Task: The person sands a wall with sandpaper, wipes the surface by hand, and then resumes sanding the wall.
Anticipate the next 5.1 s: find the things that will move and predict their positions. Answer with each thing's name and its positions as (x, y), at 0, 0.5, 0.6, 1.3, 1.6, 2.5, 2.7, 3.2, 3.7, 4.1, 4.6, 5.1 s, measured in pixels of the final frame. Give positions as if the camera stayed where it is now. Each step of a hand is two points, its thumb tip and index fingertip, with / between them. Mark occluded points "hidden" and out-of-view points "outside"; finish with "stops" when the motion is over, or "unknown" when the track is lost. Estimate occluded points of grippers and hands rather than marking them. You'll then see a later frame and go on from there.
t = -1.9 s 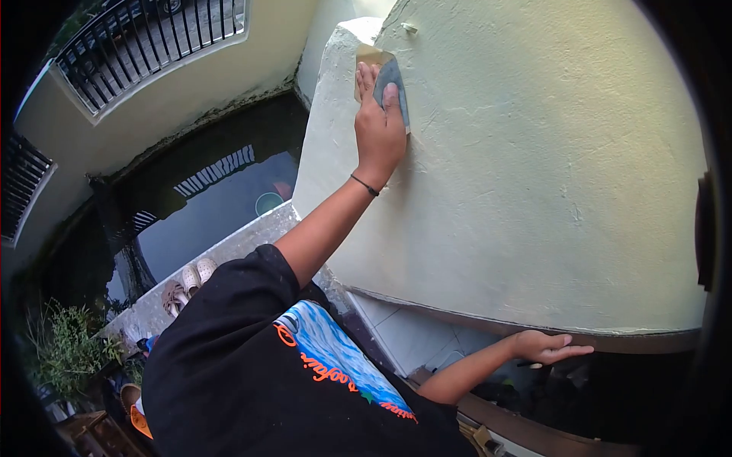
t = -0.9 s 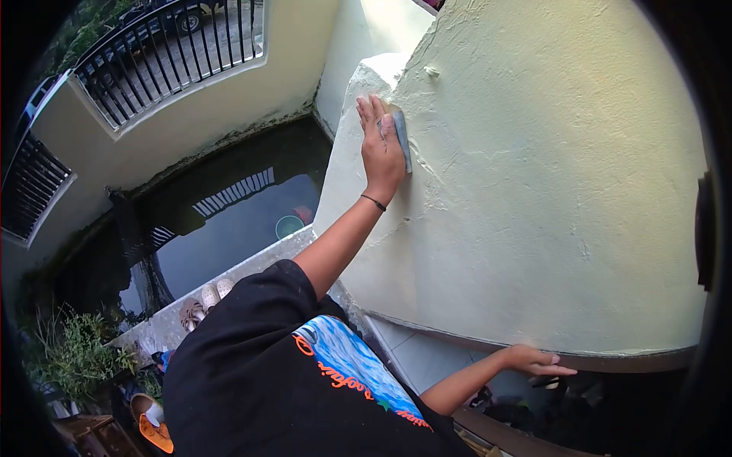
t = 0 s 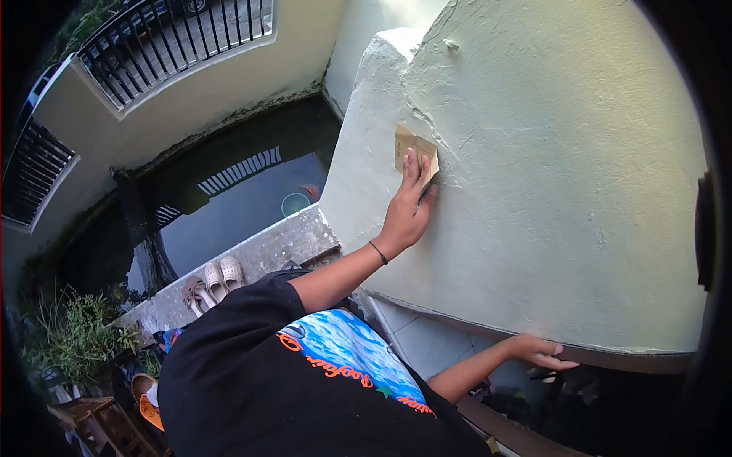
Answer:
sheet of sandpaper: (416, 157) (392, 103) (399, 117) (391, 110) (406, 139) (397, 129) (370, 113) (374, 128) (374, 132) (421, 152) (419, 153) (398, 162)
left hand: (436, 190)/(427, 153) (416, 112)/(383, 96) (429, 129)/(398, 107) (411, 115)/(387, 103) (424, 151)/(402, 130) (412, 141)/(394, 124) (390, 120)/(379, 118) (392, 142)/(382, 135) (391, 147)/(385, 148) (434, 187)/(430, 152) (429, 184)/(426, 153) (407, 189)/(395, 172)

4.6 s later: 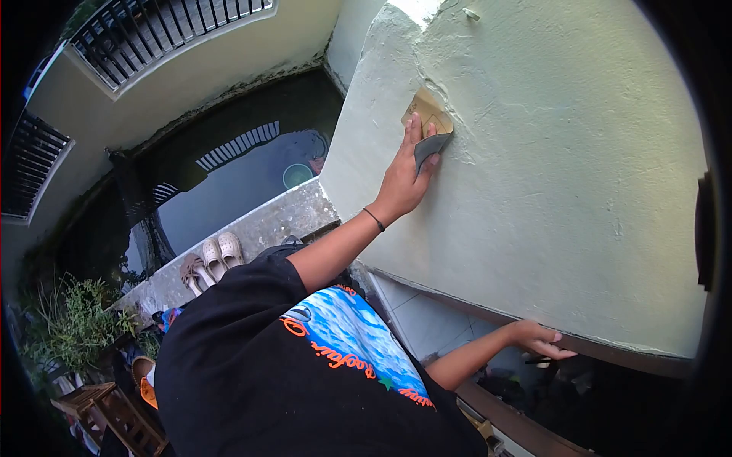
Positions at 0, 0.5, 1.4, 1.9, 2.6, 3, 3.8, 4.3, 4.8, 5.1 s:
sheet of sandpaper: (429, 125) (405, 134) (450, 272) (564, 344) (617, 320) (635, 325) (627, 330) (623, 348) (596, 336) (536, 297)
left hand: (439, 158)/(437, 125) (415, 163)/(401, 144) (439, 289)/(435, 289) (431, 272)/(432, 275) (447, 16)/(441, 23) (442, 19)/(436, 28) (439, 25)/(430, 29) (441, 23)/(431, 27) (443, 24)/(432, 26) (437, 24)/(426, 25)

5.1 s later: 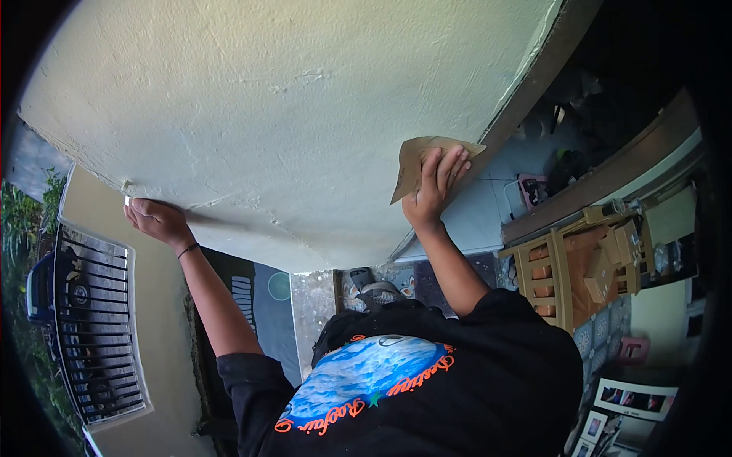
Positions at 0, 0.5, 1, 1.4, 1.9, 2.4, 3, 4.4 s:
sheet of sandpaper: (426, 161) (459, 139) (447, 151) (447, 151) (446, 147) (413, 129) (538, 93) (463, 124)
right hand: (414, 173)/(445, 145) (429, 146)/(462, 118) (422, 161)/(450, 134) (424, 159)/(451, 134) (421, 165)/(454, 134) (387, 143)/(419, 102) (496, 89)/(517, 75) (425, 117)/(474, 90)

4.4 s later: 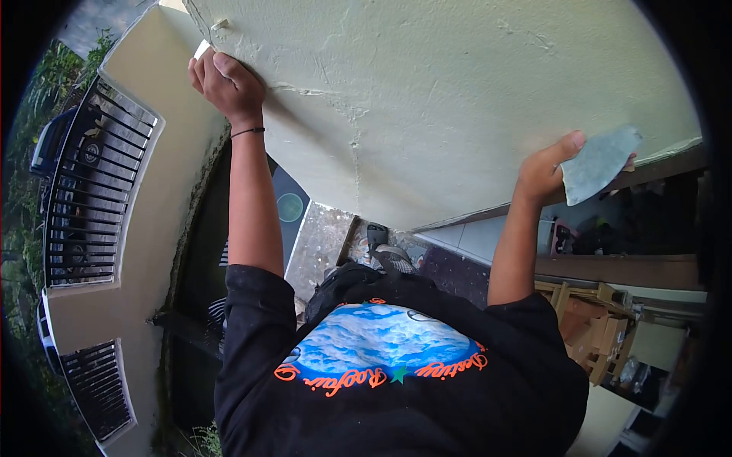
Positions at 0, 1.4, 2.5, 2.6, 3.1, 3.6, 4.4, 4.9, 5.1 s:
sheet of sandpaper: (599, 163) (619, 139) (628, 143) (560, 116) (527, 135) (559, 146) (524, 140) (571, 132) (542, 142)
right hand: (579, 138)/(617, 143) (599, 107)/(647, 121) (604, 131)/(633, 118) (530, 121)/(568, 95) (522, 140)/(553, 111) (532, 142)/(566, 120) (518, 144)/(543, 116) (570, 140)/(601, 117) (542, 151)/(571, 129)

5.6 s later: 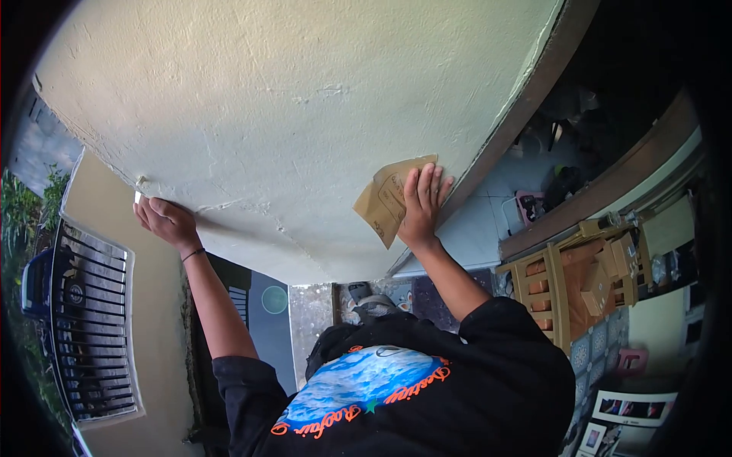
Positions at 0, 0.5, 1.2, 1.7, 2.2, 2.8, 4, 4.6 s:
sheet of sandpaper: (392, 197) (416, 173) (375, 171) (387, 142) (452, 112) (381, 170) (427, 132) (424, 113)
right hand: (400, 197)/(413, 168) (416, 182)/(437, 150) (387, 177)/(401, 138) (396, 151)/(404, 110) (431, 114)/(458, 72) (381, 183)/(400, 137) (414, 143)/(458, 109) (403, 127)/(432, 78)

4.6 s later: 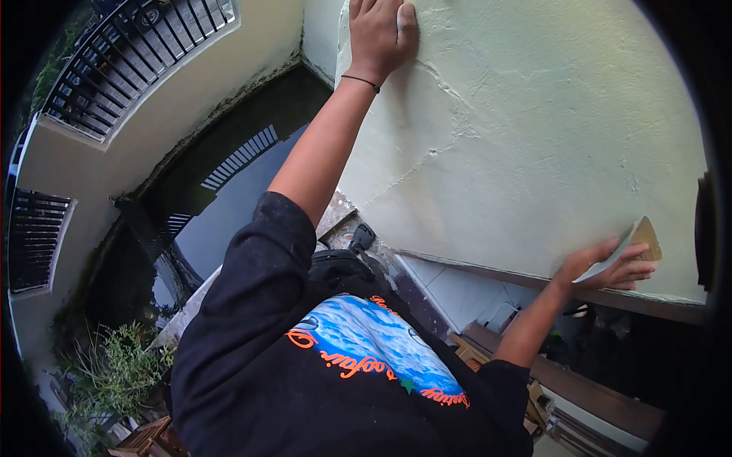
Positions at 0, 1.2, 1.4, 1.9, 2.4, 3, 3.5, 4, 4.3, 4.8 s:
sheet of sandpaper: (629, 250) (569, 228) (653, 280) (600, 228) (457, 220) (478, 232) (368, 98) (484, 101) (455, 54) (516, 139)
right hand: (617, 240)/(649, 244) (571, 239)/(597, 222) (644, 259)/(672, 263) (591, 233)/(624, 219) (456, 245)/(445, 239) (498, 243)/(485, 257) (594, 299)/(604, 307) (585, 292)/(596, 299) stops

